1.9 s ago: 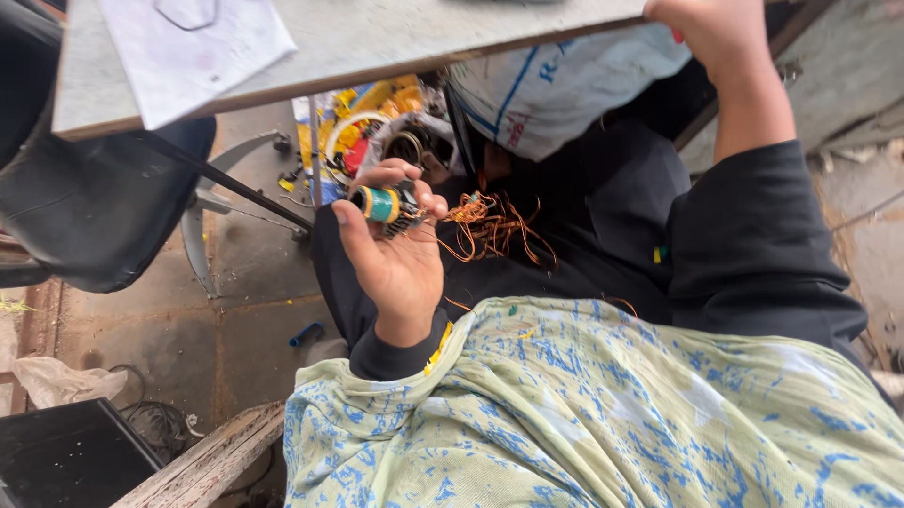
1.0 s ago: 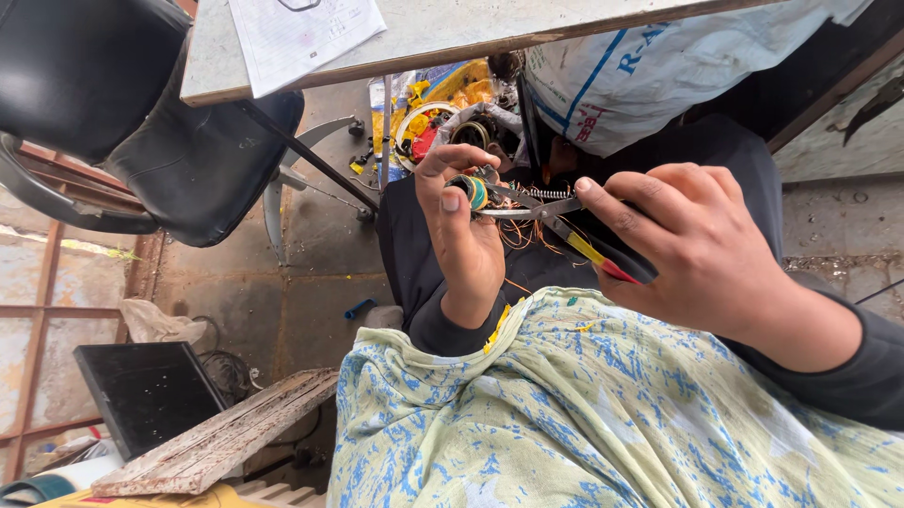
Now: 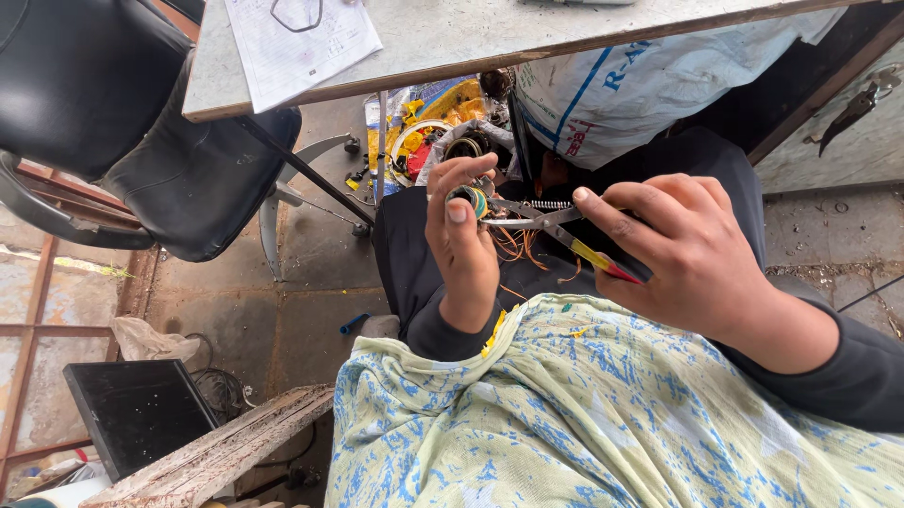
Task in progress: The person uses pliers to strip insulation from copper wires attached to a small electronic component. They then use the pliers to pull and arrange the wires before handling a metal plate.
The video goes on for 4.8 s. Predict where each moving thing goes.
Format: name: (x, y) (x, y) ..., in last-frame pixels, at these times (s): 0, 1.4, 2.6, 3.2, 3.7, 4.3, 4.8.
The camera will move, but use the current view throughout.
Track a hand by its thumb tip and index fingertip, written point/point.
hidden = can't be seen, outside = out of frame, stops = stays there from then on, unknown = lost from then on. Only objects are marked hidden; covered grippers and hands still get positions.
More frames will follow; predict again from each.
small coil component with teal tape: (472, 203) (481, 183) (485, 179) (490, 199) (496, 199) (506, 196) (498, 191)
pliers with red and yellow handles: (554, 224) (553, 217) (553, 220) (559, 222) (571, 216) (584, 212) (574, 218)
left hand: (455, 201)/(488, 164) (449, 176)/(495, 146) (449, 164)/(498, 153) (470, 184)/(504, 173) (467, 181)/(509, 175) (483, 171)/(528, 173) (481, 180)/(511, 168)
right hand: (600, 271)/(575, 198) (590, 271)/(562, 192) (586, 274)/(558, 199) (593, 268)/(573, 188) (613, 251)/(585, 181) (635, 246)/(600, 179) (606, 257)/(591, 185)

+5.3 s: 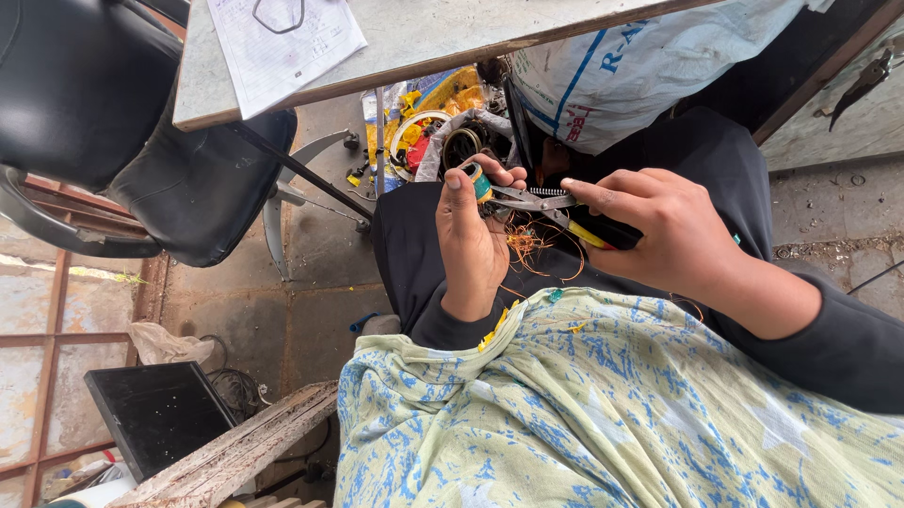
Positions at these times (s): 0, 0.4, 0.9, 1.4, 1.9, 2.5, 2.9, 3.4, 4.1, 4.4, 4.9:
small coil component with teal tape: (479, 186) (473, 188) (484, 189) (469, 191) (469, 194) (469, 196) (467, 197) (464, 204) (474, 199) stops
pliers with red and yellow handles: (552, 209) (552, 205) (564, 207) (547, 216) (548, 215) (546, 214) (546, 219) (542, 228) (548, 227) (548, 232) (545, 215)
left hand: (447, 179)/(489, 169) (429, 179)/(483, 164) (457, 174)/(503, 168) (435, 182)/(483, 172) (431, 191)/(478, 169) (435, 192)/(478, 176) (435, 195)/(478, 174) (450, 203)/(479, 180) (453, 188)/(490, 178) (441, 176)/(490, 179) (447, 189)/(483, 170)
right hand: (597, 248)/(567, 186) (585, 244)/(559, 175) (602, 237)/(573, 175) (581, 251)/(560, 192) (581, 256)/(559, 186) (582, 252)/(560, 190) (575, 258)/(554, 190) (569, 268)/(552, 199) (589, 267)/(562, 210) (574, 268)/(547, 223) (574, 252)/(557, 185)

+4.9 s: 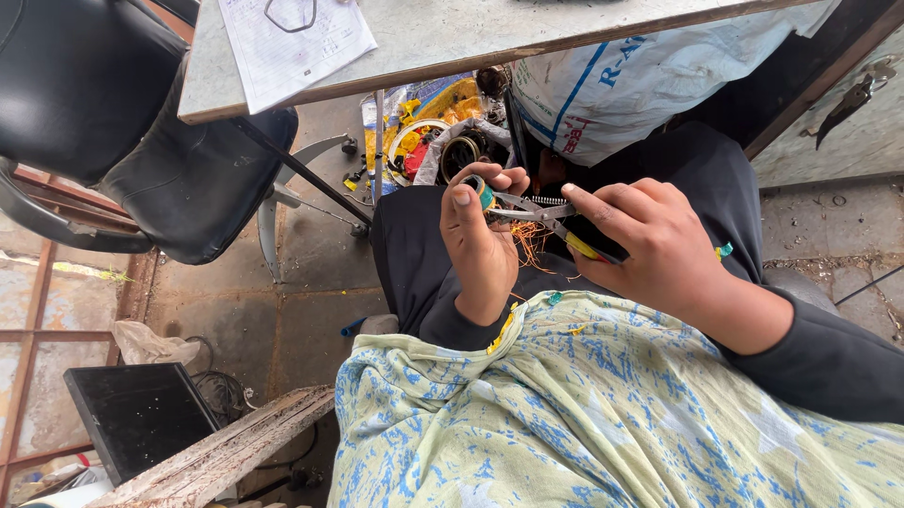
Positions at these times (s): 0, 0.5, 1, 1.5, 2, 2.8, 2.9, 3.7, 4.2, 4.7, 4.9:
small coil component with teal tape: (480, 196) (476, 198) (475, 198) (480, 193) (472, 193) (467, 197) (464, 194) (455, 197) (436, 198) (469, 212) (476, 214)
pliers with red and yellow handles: (551, 219) (555, 222) (555, 224) (555, 222) (550, 218) (543, 222) (541, 221) (565, 235) (637, 125) (630, 9) outside
left hand: (457, 190)/(491, 173) (466, 193)/(491, 179) (465, 190)/(491, 179) (455, 181)/(491, 174) (443, 186)/(481, 169) (447, 190)/(482, 175) (448, 188)/(477, 175) (423, 181)/(466, 177) (403, 178)/(442, 175) (443, 187)/(477, 192) (451, 189)/(483, 194)
right hand: (578, 255)/(564, 189) (590, 260)/(570, 195) (583, 261)/(569, 204) (575, 258)/(560, 210) (581, 247)/(567, 188) (573, 253)/(559, 200) (567, 252)/(552, 199) (553, 273)/(533, 232) (608, 158)/(625, 96) (626, 49)/(636, 21) (644, 14)/outside

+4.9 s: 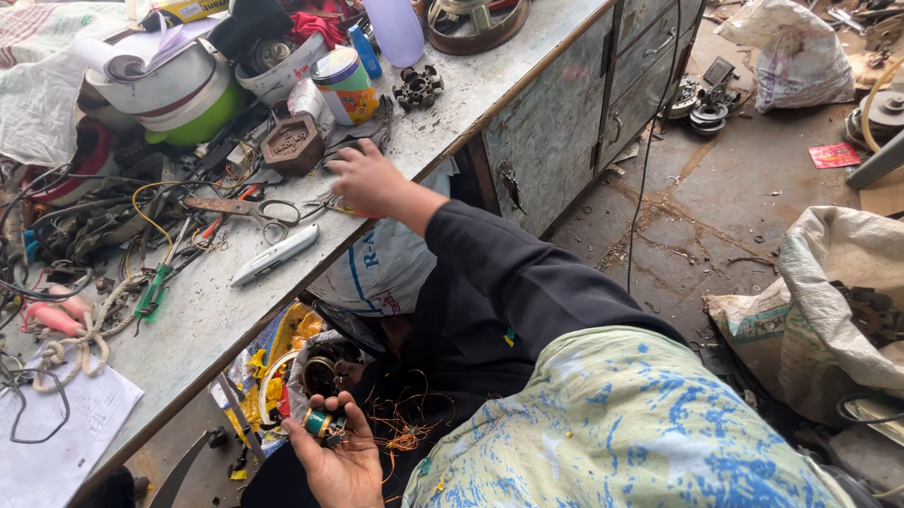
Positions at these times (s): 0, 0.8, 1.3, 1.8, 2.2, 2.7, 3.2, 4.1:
small coil component with teal tape: (323, 425) (306, 426) (311, 418) (319, 414) (310, 419) (314, 420) (316, 423) (305, 415)
left hand: (285, 425)/(319, 403) (280, 440)/(295, 404) (322, 415)/(306, 394) (325, 413)/(321, 386) (314, 424)/(306, 390) (324, 419)/(308, 391) (325, 435)/(307, 396) (306, 425)/(288, 407)
right hand: (342, 208)/(336, 195) (336, 449)/(323, 423) (336, 421)/(330, 406) (343, 416)/(342, 398) (340, 419)/(325, 403) (342, 421)/(332, 409) (336, 430)/(331, 409) (330, 419)/(323, 402)

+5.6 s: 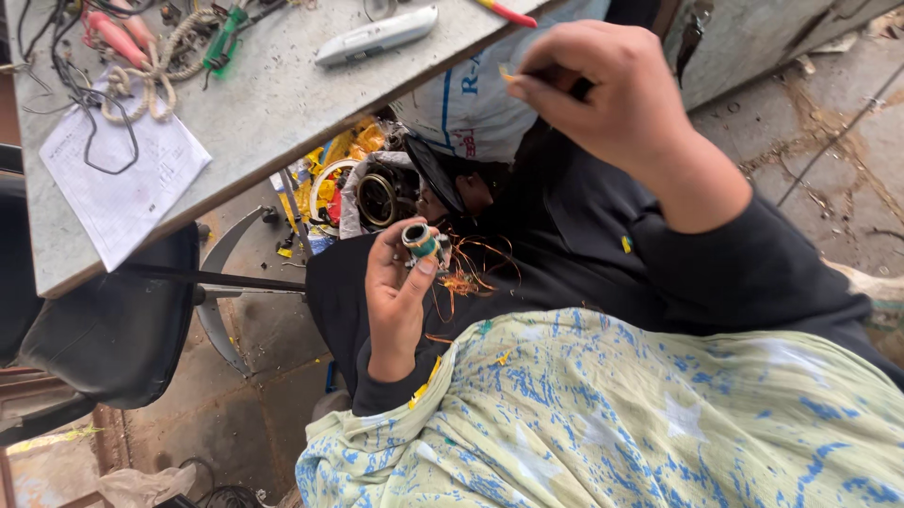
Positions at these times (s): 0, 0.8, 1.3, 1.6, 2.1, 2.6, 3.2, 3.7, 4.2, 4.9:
small coil component with teal tape: (422, 244) (415, 187) (429, 171) (447, 172) hidden hidden hidden (418, 229) (374, 295) (263, 352)
small ball of copper wire: hidden (609, 154) (609, 154) hidden hidden hidden (652, 156) hidden hidden (606, 265)
left hand: (428, 260)/(418, 224) (415, 194)/(409, 172) (432, 175)/(428, 154) (437, 156)/(436, 149) (422, 186)/(405, 189) (415, 162)/(390, 165) (426, 213)/(412, 221) (437, 215)/(432, 235) (392, 267)/(384, 284) (291, 332)/(270, 343)
right hand: (524, 88)/(536, 77) (692, 72)/(708, 72) (658, 184)/(660, 165) (679, 191)/(673, 188) (656, 184)/(650, 186) (640, 194)/(633, 197) (638, 170)/(641, 162) (668, 98)/(673, 68) (602, 132)/(604, 134) (588, 319)/(598, 281)

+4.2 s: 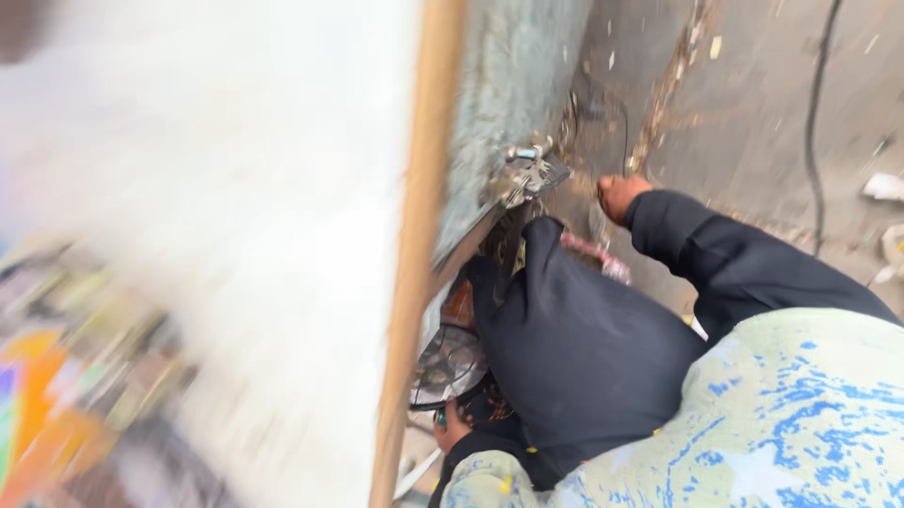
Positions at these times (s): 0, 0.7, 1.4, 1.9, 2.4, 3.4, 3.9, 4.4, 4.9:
small coil component with teal tape: (439, 418) (390, 468) (393, 464) (397, 461) outside outside outside outside outside
small ball of copper wire: hidden (542, 478) outside hidden hidden hidden hidden hidden hidden
left hand: (445, 389)/(447, 400) (400, 452)/(393, 456) (418, 479)/(407, 480) (393, 472)/(389, 444) outside outside outside outside outside
right hand: (586, 187)/(594, 181) (577, 478)/(569, 450) outside outside outside outside outside outside outside

